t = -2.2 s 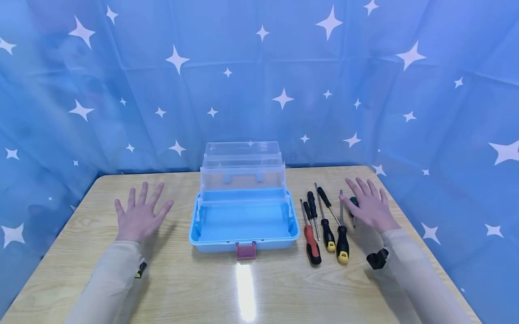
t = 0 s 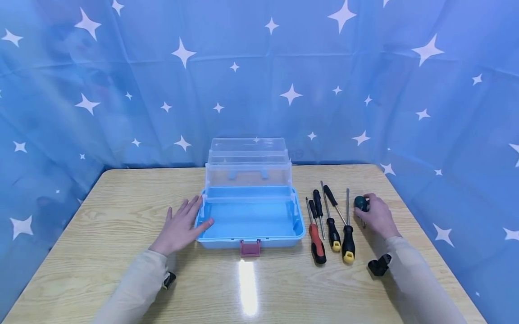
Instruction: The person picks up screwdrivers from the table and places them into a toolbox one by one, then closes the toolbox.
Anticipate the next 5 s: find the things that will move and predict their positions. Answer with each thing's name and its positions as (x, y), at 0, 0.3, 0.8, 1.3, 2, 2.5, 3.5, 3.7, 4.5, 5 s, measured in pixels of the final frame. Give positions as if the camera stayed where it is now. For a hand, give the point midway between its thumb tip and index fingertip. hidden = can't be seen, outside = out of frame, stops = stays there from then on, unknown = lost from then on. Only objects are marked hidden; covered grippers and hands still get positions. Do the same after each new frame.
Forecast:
stubby dark green screwdriver: (362, 207) (362, 205) (362, 205) (361, 204) (352, 201) (340, 200) (324, 200) (320, 199) (301, 202) (289, 204)
right hand: (367, 202) (365, 203) (365, 204) (365, 203) (356, 200) (344, 198) (328, 199) (324, 198) (304, 201) (293, 203)

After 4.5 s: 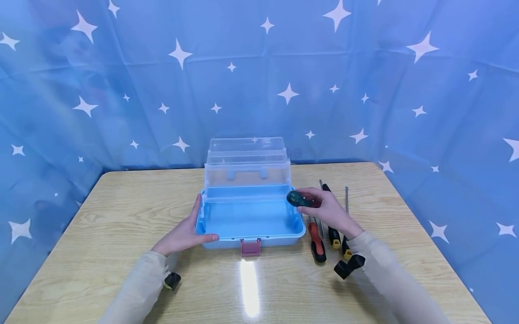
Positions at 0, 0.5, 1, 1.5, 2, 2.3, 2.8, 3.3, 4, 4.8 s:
stubby dark green screwdriver: (300, 200) (288, 203) (278, 205) (271, 211) (262, 213) (256, 214) (248, 214) (239, 218) (229, 224) (218, 229)
right hand: (304, 200) (292, 202) (281, 205) (273, 212) (264, 214) (258, 215) (250, 216) (242, 220) (233, 227) (223, 233)

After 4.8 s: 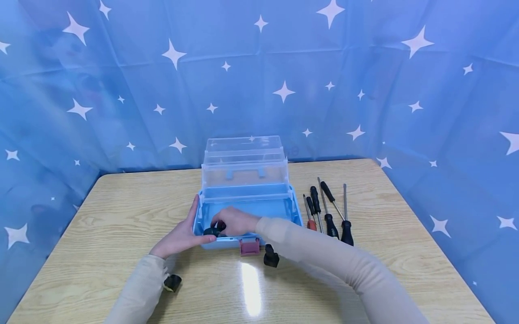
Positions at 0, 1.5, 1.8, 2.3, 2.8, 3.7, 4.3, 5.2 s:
right hand: (221, 233) (240, 221) (261, 217) (300, 210) (327, 212) (356, 222) (355, 229) (356, 228)

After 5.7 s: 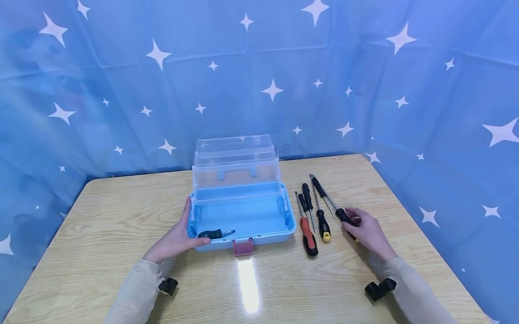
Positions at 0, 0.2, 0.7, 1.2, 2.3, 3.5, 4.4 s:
large black and yellow screwdriver: (340, 213) (339, 211) (337, 207) (337, 205) (337, 198) (329, 188) (313, 188)
right hand: (351, 216) (352, 213) (352, 210) (353, 208) (357, 201) (350, 192) (336, 193)

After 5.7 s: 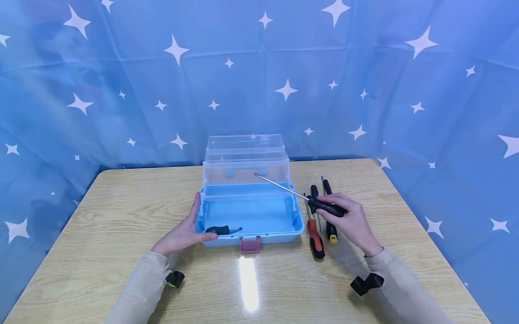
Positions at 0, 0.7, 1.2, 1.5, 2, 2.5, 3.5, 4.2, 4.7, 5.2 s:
large black and yellow screwdriver: (310, 201) (301, 207) (295, 210) (292, 212) (285, 214) (274, 217) (268, 225) (264, 228) stops
right hand: (325, 205) (316, 210) (311, 213) (308, 215) (300, 216) (291, 219) (283, 224) (278, 227) (279, 225) (291, 223)

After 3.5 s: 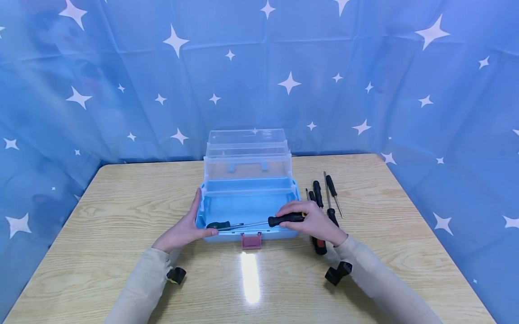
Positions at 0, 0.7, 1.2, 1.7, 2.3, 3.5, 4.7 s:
right hand: (285, 222) (279, 224) (281, 223) (293, 220) (306, 218) (326, 210) (338, 213)

